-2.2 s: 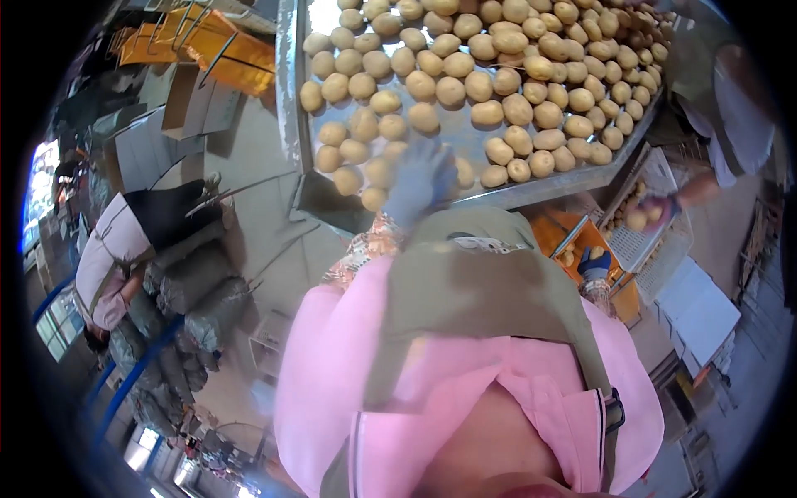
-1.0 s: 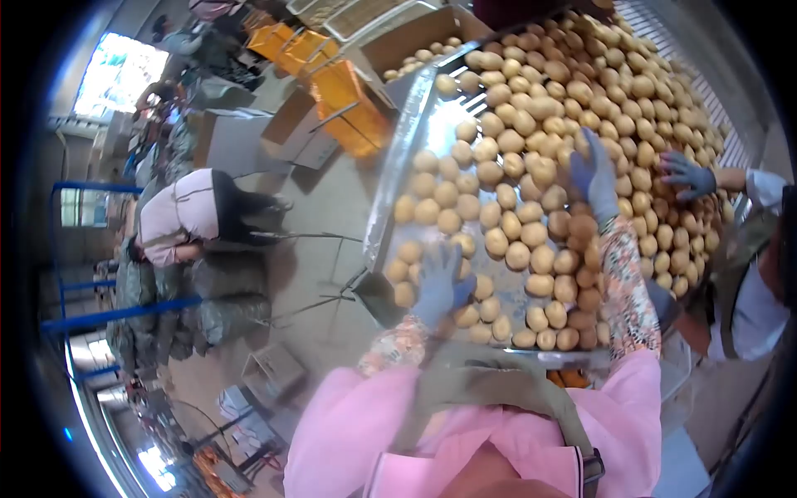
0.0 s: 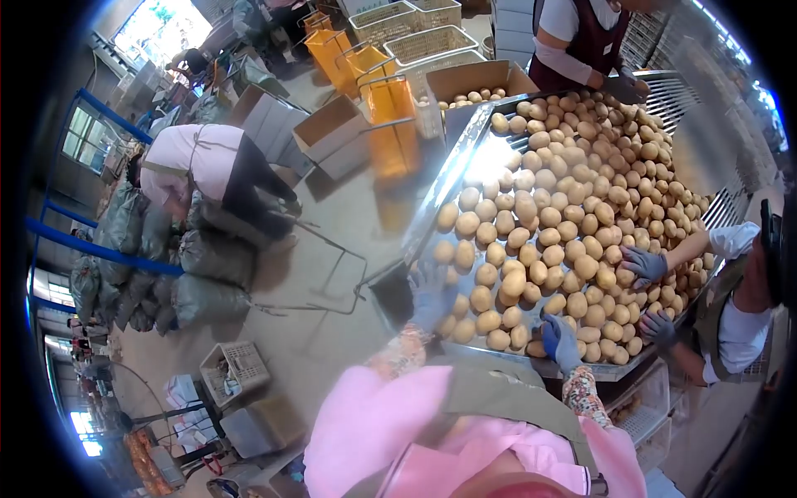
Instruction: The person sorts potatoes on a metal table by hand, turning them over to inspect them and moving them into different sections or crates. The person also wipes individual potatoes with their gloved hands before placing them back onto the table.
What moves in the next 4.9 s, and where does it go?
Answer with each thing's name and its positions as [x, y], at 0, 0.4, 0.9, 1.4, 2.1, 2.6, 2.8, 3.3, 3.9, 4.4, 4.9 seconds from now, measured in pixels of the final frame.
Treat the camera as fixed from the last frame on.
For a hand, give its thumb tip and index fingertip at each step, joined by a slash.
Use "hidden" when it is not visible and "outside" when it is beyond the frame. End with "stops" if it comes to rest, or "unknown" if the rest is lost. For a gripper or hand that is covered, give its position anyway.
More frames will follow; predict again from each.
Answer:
left hand: [451, 287]/[441, 267] [468, 313]/[467, 289] [471, 299]/[461, 273] [436, 306]/[423, 296] [482, 305]/[483, 282] [453, 304]/[451, 278] [513, 255]/[508, 231] [476, 318]/[477, 290] [452, 317]/[451, 290] [508, 252]/[494, 224] [493, 273]/[487, 245]
right hand: [542, 331]/[543, 319] [518, 319]/[512, 306] [475, 334]/[474, 316] [516, 346]/[515, 333] [494, 340]/[497, 315] [517, 341]/[528, 322] [495, 310]/[489, 304] [544, 295]/[548, 280] [551, 335]/[559, 310] [526, 284]/[518, 273] [482, 325]/[482, 305]

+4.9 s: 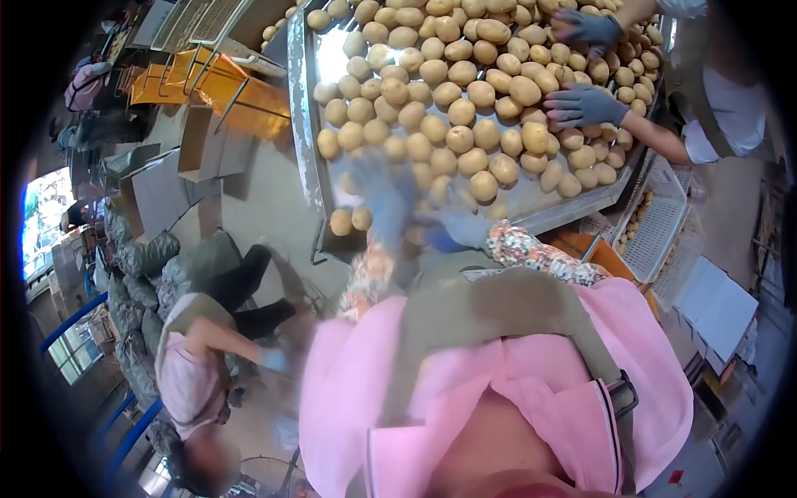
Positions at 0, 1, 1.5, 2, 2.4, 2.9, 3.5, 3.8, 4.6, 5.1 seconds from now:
oval yellow potato: hidden hidden [541, 113] [541, 113] [541, 113] [535, 115] [540, 138] [534, 184] [586, 264] hidden
small yellow potato: hidden hidden hidden hidden hidden hidden hidden [462, 154] [590, 238] hidden
left hand: [408, 169]/[382, 147] [381, 209]/[352, 189] [425, 186]/[407, 159] [424, 218]/[408, 192] [376, 232]/[350, 209] [457, 143]/[462, 130] [466, 149]/[463, 133] [470, 168]/[456, 138] [467, 221]/[466, 187] [464, 225]/[464, 194]
right hand: [432, 227]/[419, 208] [607, 33]/[644, 25] [579, 44]/[602, 29] [440, 224]/[436, 208] [570, 91]/[601, 71] [527, 128]/[527, 104] [528, 140]/[530, 121] [530, 172]/[527, 154] [585, 239]/[582, 229] [495, 199]/[491, 187]

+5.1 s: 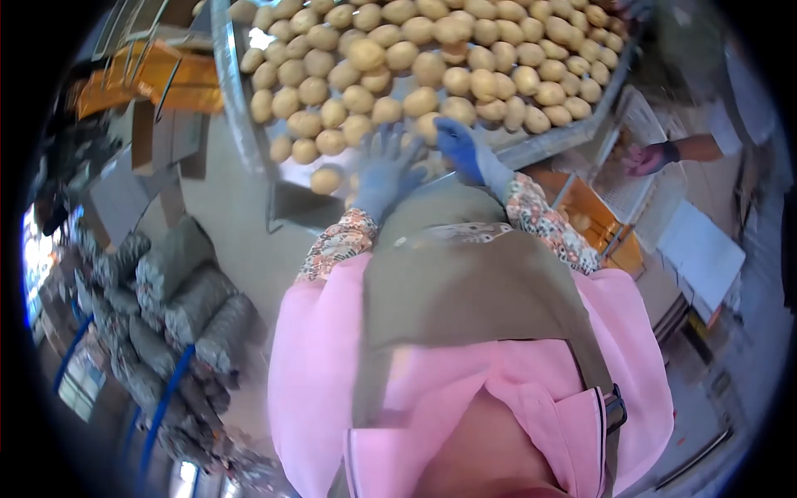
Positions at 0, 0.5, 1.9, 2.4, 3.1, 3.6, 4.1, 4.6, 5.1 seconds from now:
left hand: [420, 172]/[416, 138] [292, 172]/[268, 175] [357, 57]/[332, 38] [329, 178]/[313, 155] [348, 158]/[339, 146] [377, 150]/[371, 133] [368, 151]/[340, 128] [387, 162]/[350, 135] [384, 163]/[352, 136]
right hand: [451, 141]/[447, 128] [383, 126]/[352, 114] [368, 103]/[367, 63] [464, 117]/[450, 92] outside [539, 145]/[544, 121] [576, 152]/[587, 142] [482, 132]/[492, 102] unknown

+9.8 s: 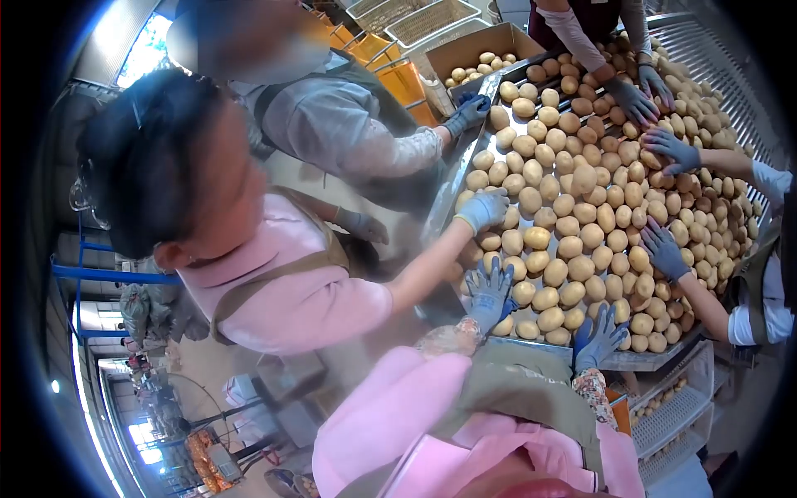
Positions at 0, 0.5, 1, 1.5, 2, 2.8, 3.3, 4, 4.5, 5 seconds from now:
blemished round potato: hidden hidden hidden hidden hidden hidden hidden hidden [632, 215] [625, 274]

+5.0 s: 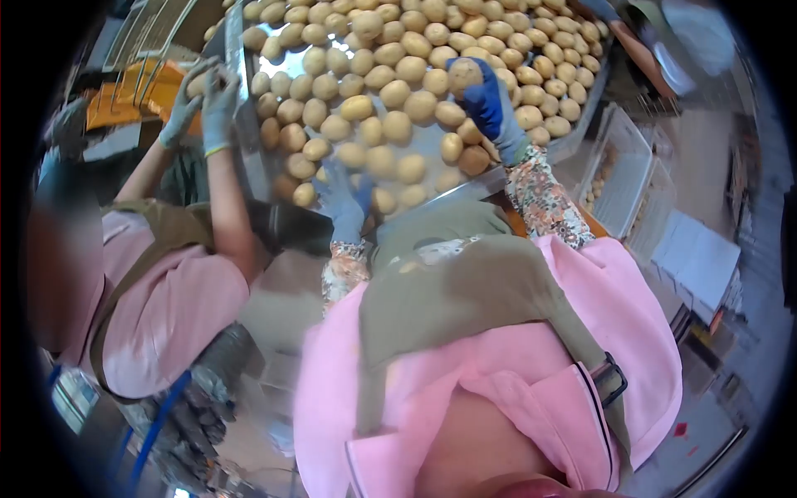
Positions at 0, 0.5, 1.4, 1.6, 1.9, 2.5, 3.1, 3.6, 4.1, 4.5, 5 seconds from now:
blemished round potato: [464, 76] [471, 138] [484, 147] [479, 151] [475, 157] [447, 188] [434, 180] [413, 159] [602, 244] hidden hidden
left hand: [360, 178]/[331, 160] [370, 176]/[351, 155] [355, 186]/[330, 166] [400, 156]/[396, 137] [469, 177]/[465, 132] [452, 188]/[439, 157] [389, 187]/[385, 170] [356, 200]/[330, 190] [327, 201]/[321, 189] [326, 207]/[334, 196] [316, 219]/[310, 211]
right hand: [455, 87]/[451, 67] [454, 152]/[461, 116] [501, 132]/[452, 139] [472, 163]/[454, 134] [457, 177]/[452, 139] [442, 196]/[434, 174] [413, 198]/[413, 183] [403, 178]/[402, 168] [590, 234]/[603, 227] [489, 184]/[481, 173] [422, 179]/[406, 170]

